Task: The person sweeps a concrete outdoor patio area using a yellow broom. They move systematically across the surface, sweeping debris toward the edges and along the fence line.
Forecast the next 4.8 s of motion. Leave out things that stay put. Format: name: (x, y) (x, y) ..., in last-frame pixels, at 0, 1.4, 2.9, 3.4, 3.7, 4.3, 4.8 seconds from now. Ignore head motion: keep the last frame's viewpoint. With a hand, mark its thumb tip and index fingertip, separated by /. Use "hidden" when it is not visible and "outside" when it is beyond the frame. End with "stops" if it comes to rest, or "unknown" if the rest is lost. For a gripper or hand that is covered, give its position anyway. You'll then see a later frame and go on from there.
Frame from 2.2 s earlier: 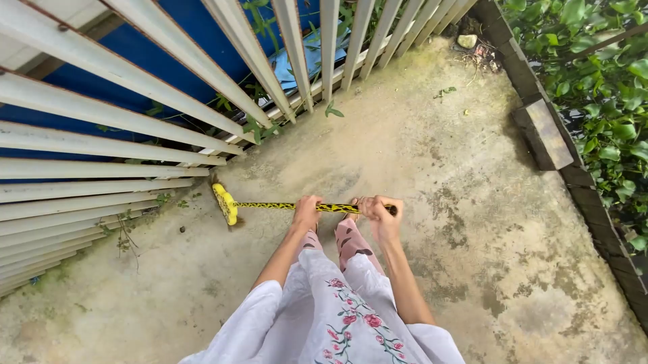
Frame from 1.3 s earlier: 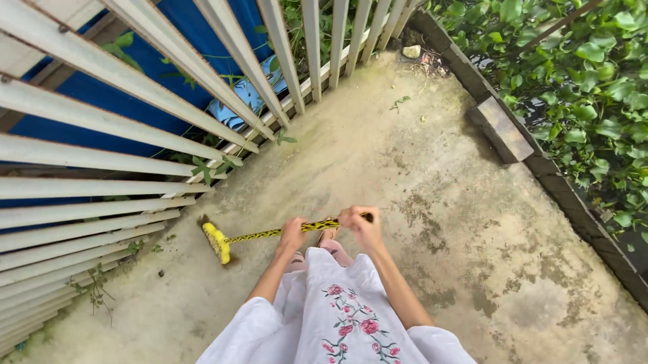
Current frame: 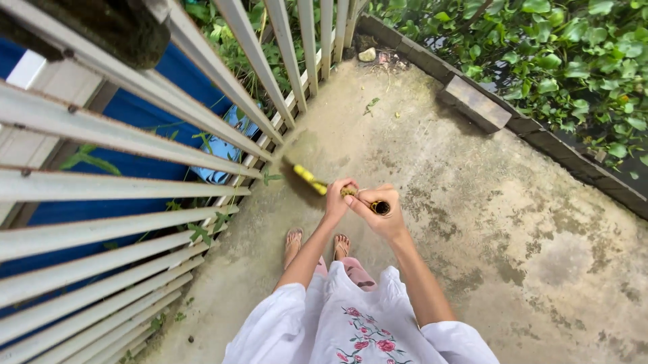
yellow broom with black-patterned handle: (324, 189) (375, 256) outside (329, 245) (343, 274) outside (428, 356)
left hand: (357, 192)/(358, 190) (373, 315)/(367, 303) outside (308, 252)/(314, 264) (310, 294)/(323, 309) outside outside
right hand: (347, 199)/(375, 218) outside outside (286, 306)/(266, 309) outside outside outside

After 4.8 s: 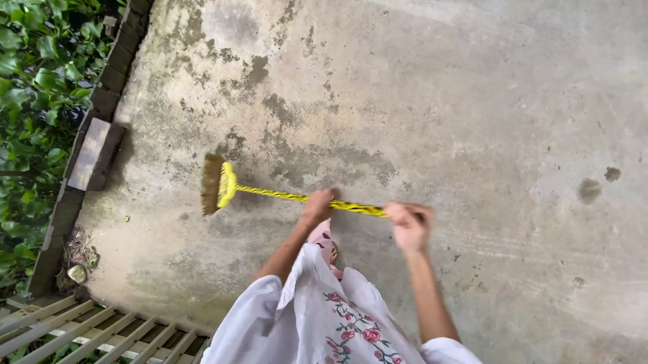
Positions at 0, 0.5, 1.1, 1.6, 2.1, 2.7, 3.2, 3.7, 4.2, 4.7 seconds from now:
yellow broom with black-patterned handle: (288, 196) (417, 97) (279, 132) outside (313, 40) outside outside outside outside outside
left hand: (331, 206)/(338, 199) (439, 133)/(445, 125) (321, 151)/(328, 139) (478, 20)/(481, 10) (338, 77)/(343, 64) outside (296, 32)/(299, 21) outside outside outside
right hand: (393, 209)/(398, 210) (412, 118)/(428, 141) (378, 112)/(379, 113) outside outside outside outside outside outside outside

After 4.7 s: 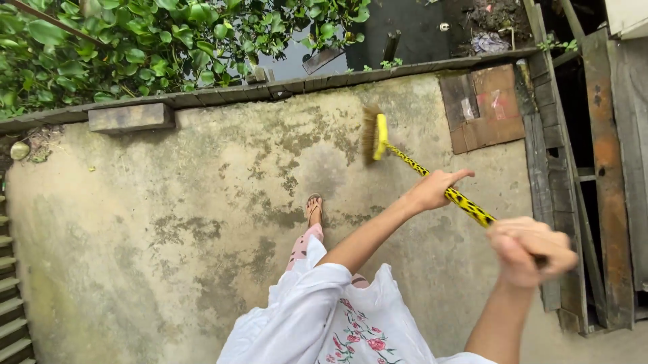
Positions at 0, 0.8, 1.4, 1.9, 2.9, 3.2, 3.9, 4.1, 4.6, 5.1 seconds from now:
yellow broom with black-patterned handle: (419, 168) (304, 125) (306, 73) (259, 85) (93, 138) (1, 156) (73, 236) outside outside outside
left hand: (455, 191)/(474, 177) (362, 147)/(373, 128) (343, 109)/(354, 95) (314, 83)/(294, 70) (167, 136)/(153, 110) (103, 131)/(70, 111) (123, 196)/(100, 194) (10, 142)/outside (37, 155)/(14, 160) outside
right hand: (498, 235)/(519, 265) (431, 110)/(445, 127) (354, 48)/(380, 69) (346, 31)/(367, 49) (101, 99)/(129, 111) outside/(25, 82) outside outside outside outside

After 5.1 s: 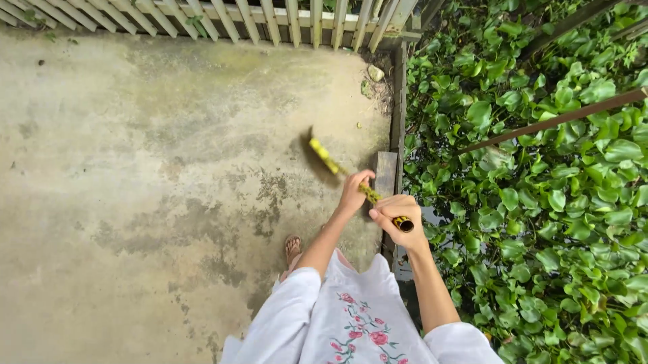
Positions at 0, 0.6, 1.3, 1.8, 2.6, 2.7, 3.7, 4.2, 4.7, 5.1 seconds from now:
yellow broom with black-patterned handle: (342, 171) (219, 188) (278, 93) (195, 153) (252, 50) (190, 49) (147, 32) (179, 67) (100, 66) (126, 93)
left hand: (367, 179)/(376, 178) (276, 196)/(273, 176) (319, 128)/(329, 124) (241, 174)/(246, 168) (299, 110)/(305, 99) (241, 97)/(245, 93) (198, 85)/(206, 82) (227, 115)/(234, 111) (163, 120)/(177, 117) (174, 134)/(184, 138)
right hand: (367, 208)/(397, 231) (295, 184)/(310, 205) (268, 136)/(286, 175) (250, 140)/(253, 153) (295, 59)/(307, 101) (253, 62)/(257, 78) (194, 38)/(189, 61) (150, 69)/(145, 96) (76, 77)/(82, 112) (107, 106)/(96, 127)

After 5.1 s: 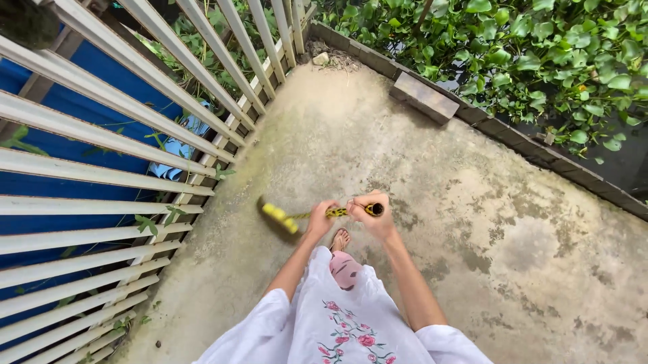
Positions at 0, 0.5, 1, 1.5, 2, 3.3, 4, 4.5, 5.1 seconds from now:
yellow broom with black-patterned handle: (304, 215) (259, 229) (219, 307) (313, 173) (259, 225) (270, 176) (356, 65) (341, 152) (380, 66)
left hand: (333, 215)/(342, 207) (312, 230)/(315, 211) (262, 285)/(266, 273) (359, 167)/(357, 160) (308, 198)/(297, 187) (309, 164)/(302, 150) (401, 61)/(395, 51) (362, 151)/(360, 136) (411, 78)/(408, 60)
right hand: (344, 206)/(359, 223) (301, 264)/(335, 283) (255, 273)/(270, 289) (364, 206)/(394, 222) (340, 141)/(357, 154) (321, 99)/(338, 106) outside (393, 80)/(415, 86) outside

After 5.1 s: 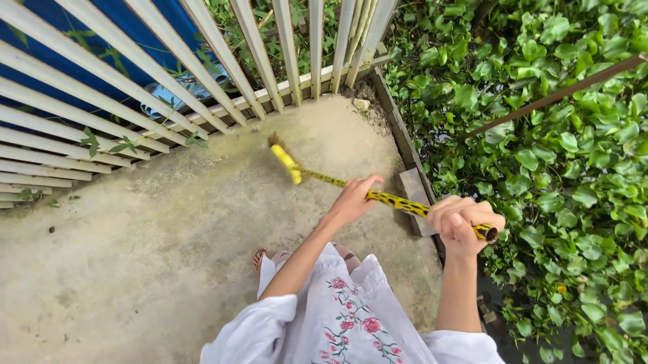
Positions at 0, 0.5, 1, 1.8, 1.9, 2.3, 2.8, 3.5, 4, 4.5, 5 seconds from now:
yellow broom with black-patterned handle: (336, 182) (303, 195) (296, 185) outside outside outside outside outside outside outside outside
left hand: (375, 201)/(383, 184) (340, 199)/(345, 186) (337, 188)/(339, 176) outside outside outside outside outside outside outside outside
right hand: (449, 210)/(463, 240) (382, 189)/(398, 209) (393, 172)/(413, 196) outside outside outside outside outside outside outside outside

